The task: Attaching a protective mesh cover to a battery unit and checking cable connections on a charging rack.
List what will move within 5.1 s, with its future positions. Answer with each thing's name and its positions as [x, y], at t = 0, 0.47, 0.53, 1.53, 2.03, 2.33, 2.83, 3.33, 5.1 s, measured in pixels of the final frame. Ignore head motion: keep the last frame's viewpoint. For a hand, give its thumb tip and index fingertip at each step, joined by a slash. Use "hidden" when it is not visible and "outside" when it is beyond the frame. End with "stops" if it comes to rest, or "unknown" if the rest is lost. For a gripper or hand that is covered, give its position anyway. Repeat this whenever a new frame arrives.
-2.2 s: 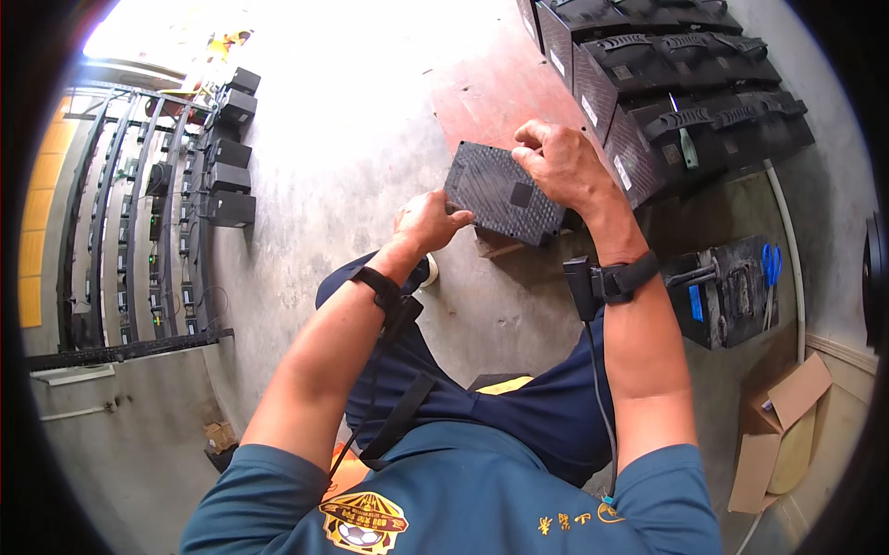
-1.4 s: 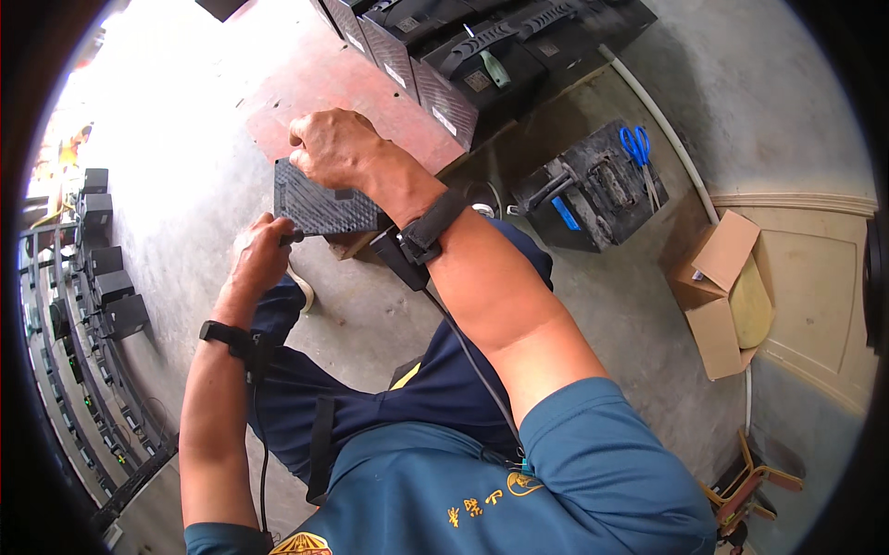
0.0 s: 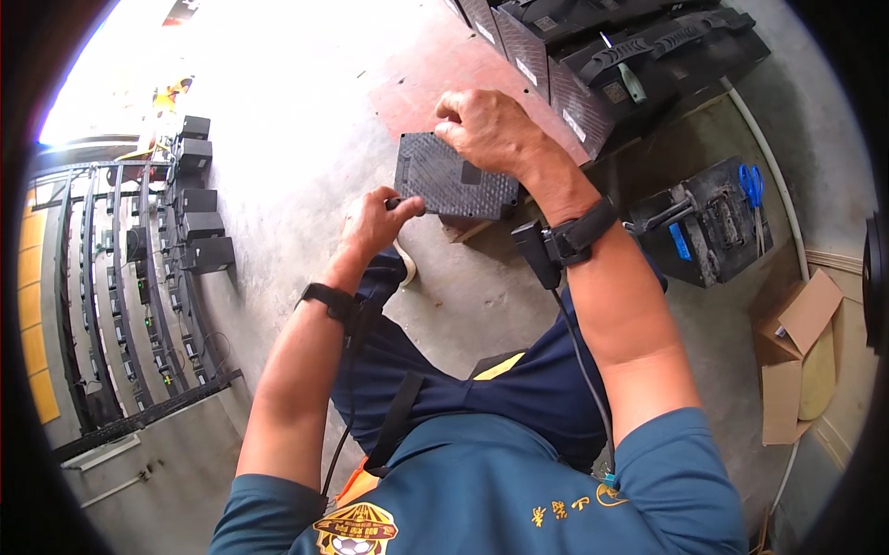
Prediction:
black and orange screwdriver: [399, 204] [396, 205] [396, 202] [402, 208] [398, 209] [421, 220] [431, 213] stops
left hand: [415, 204]/[399, 206] [414, 204]/[410, 200] [410, 207]/[400, 207] [404, 209]/[404, 191] [373, 164]/[371, 161] [388, 161]/[381, 153] [401, 156]/[394, 148] stops
right hand: [439, 125]/[442, 113] [437, 125]/[441, 111] [439, 124]/[442, 111] [430, 134]/[433, 121] [417, 228]/[398, 221] [425, 227]/[413, 218] [440, 227]/[422, 208] stops

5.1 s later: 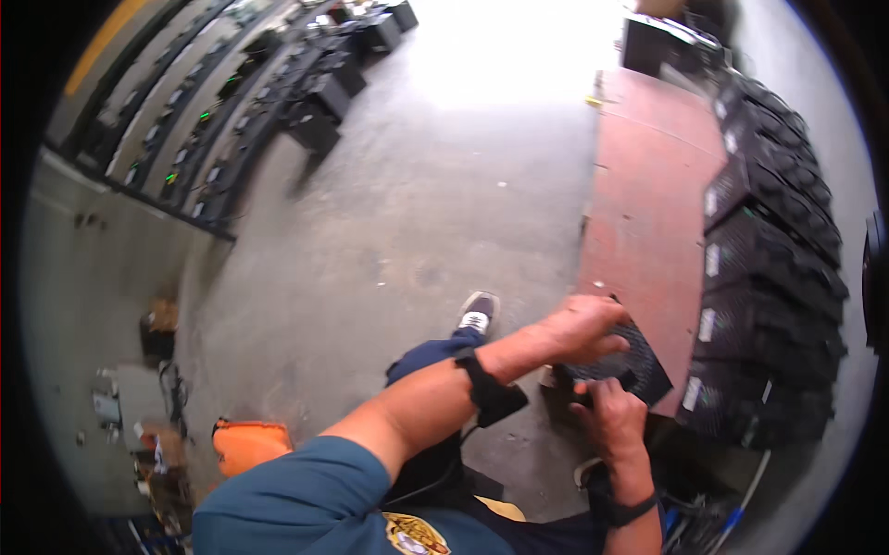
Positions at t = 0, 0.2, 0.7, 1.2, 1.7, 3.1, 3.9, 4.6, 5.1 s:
right hand: [586, 413]/[595, 394] [577, 407]/[582, 387] [570, 407]/[580, 386] [567, 404]/[579, 387] [573, 400]/[584, 384] [576, 409]/[587, 389] stops

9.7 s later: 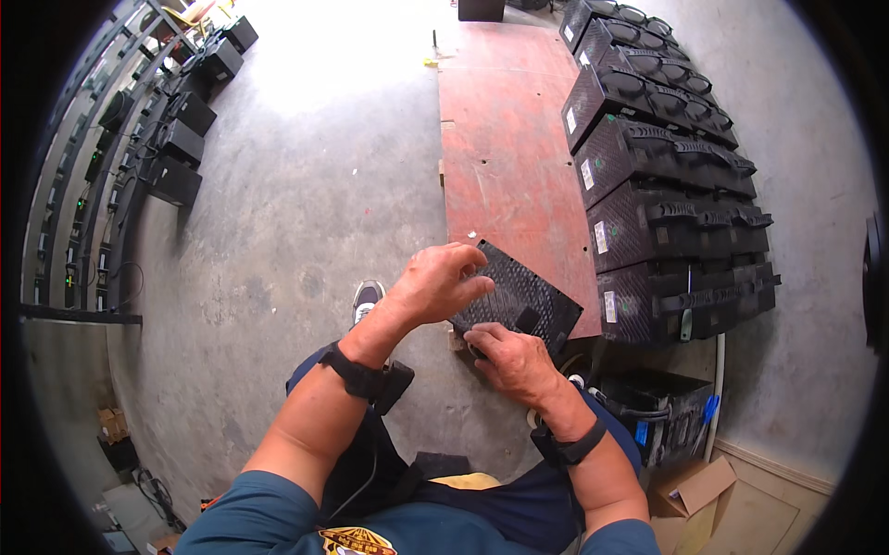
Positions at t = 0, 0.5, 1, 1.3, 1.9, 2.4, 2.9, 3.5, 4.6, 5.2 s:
black and orange screwdriver: [476, 348] [475, 351] [471, 352] [473, 349] [473, 348] [472, 345] [459, 329] [460, 323] [461, 342] [469, 345]
left hand: [488, 285]/[479, 264] [486, 282]/[475, 260] [486, 283]/[477, 262] [488, 285]/[478, 265] [488, 283]/[477, 261] [477, 279]/[471, 260] [468, 271]/[464, 252] [466, 271]/[460, 252] [472, 275]/[465, 257] [477, 276]/[471, 258]

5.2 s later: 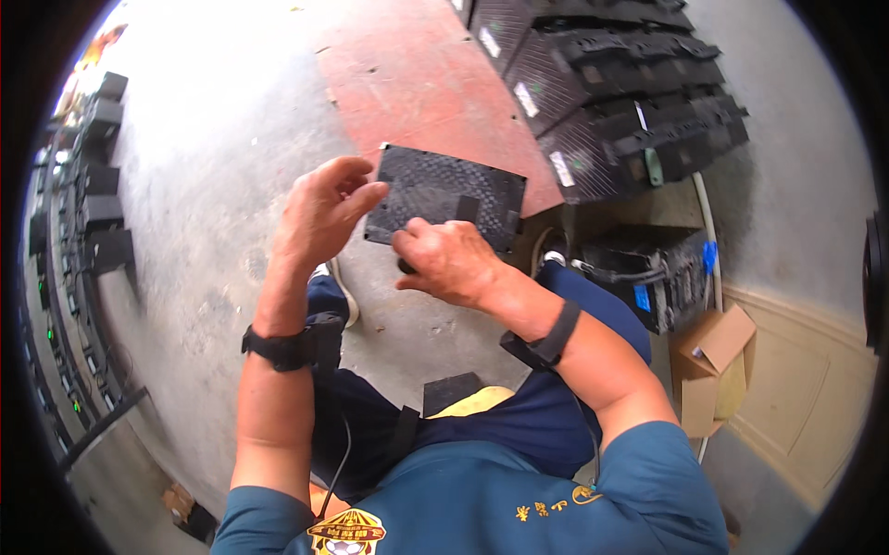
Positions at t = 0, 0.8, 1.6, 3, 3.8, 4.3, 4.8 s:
left hand: [379, 186]/[367, 171] [386, 182]/[370, 166] [391, 192]/[377, 175] [394, 193]/[380, 175] [404, 190]/[389, 173] stops
right hand: [405, 283]/[407, 251] [421, 274]/[417, 248] [421, 275]/[406, 252] [418, 277]/[411, 252] [430, 277]/[415, 252] stops

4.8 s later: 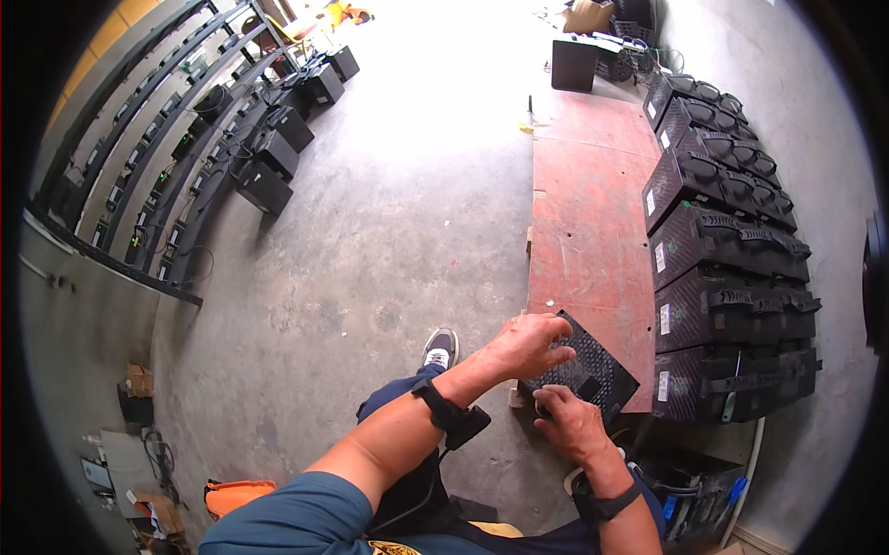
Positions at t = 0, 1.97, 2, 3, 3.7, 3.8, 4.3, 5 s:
black and orange screwdriver: [543, 408] [527, 396] [527, 395] [541, 406] [542, 403] [541, 405] [618, 364] [605, 394]
left hand: [570, 354]/[565, 334] [545, 334]/[543, 316] [545, 334]/[543, 316] [561, 346]/[556, 327] [566, 346]/[561, 325] [565, 348]/[560, 327] [562, 340]/[554, 319] [566, 344]/[559, 325]
right hand: [537, 421]/[542, 397] [524, 411]/[534, 392] [524, 410]/[533, 392] [536, 418]/[540, 394] [537, 415]/[546, 392] [535, 418]/[545, 397] [622, 372]/[638, 356] [609, 397]/[620, 381]

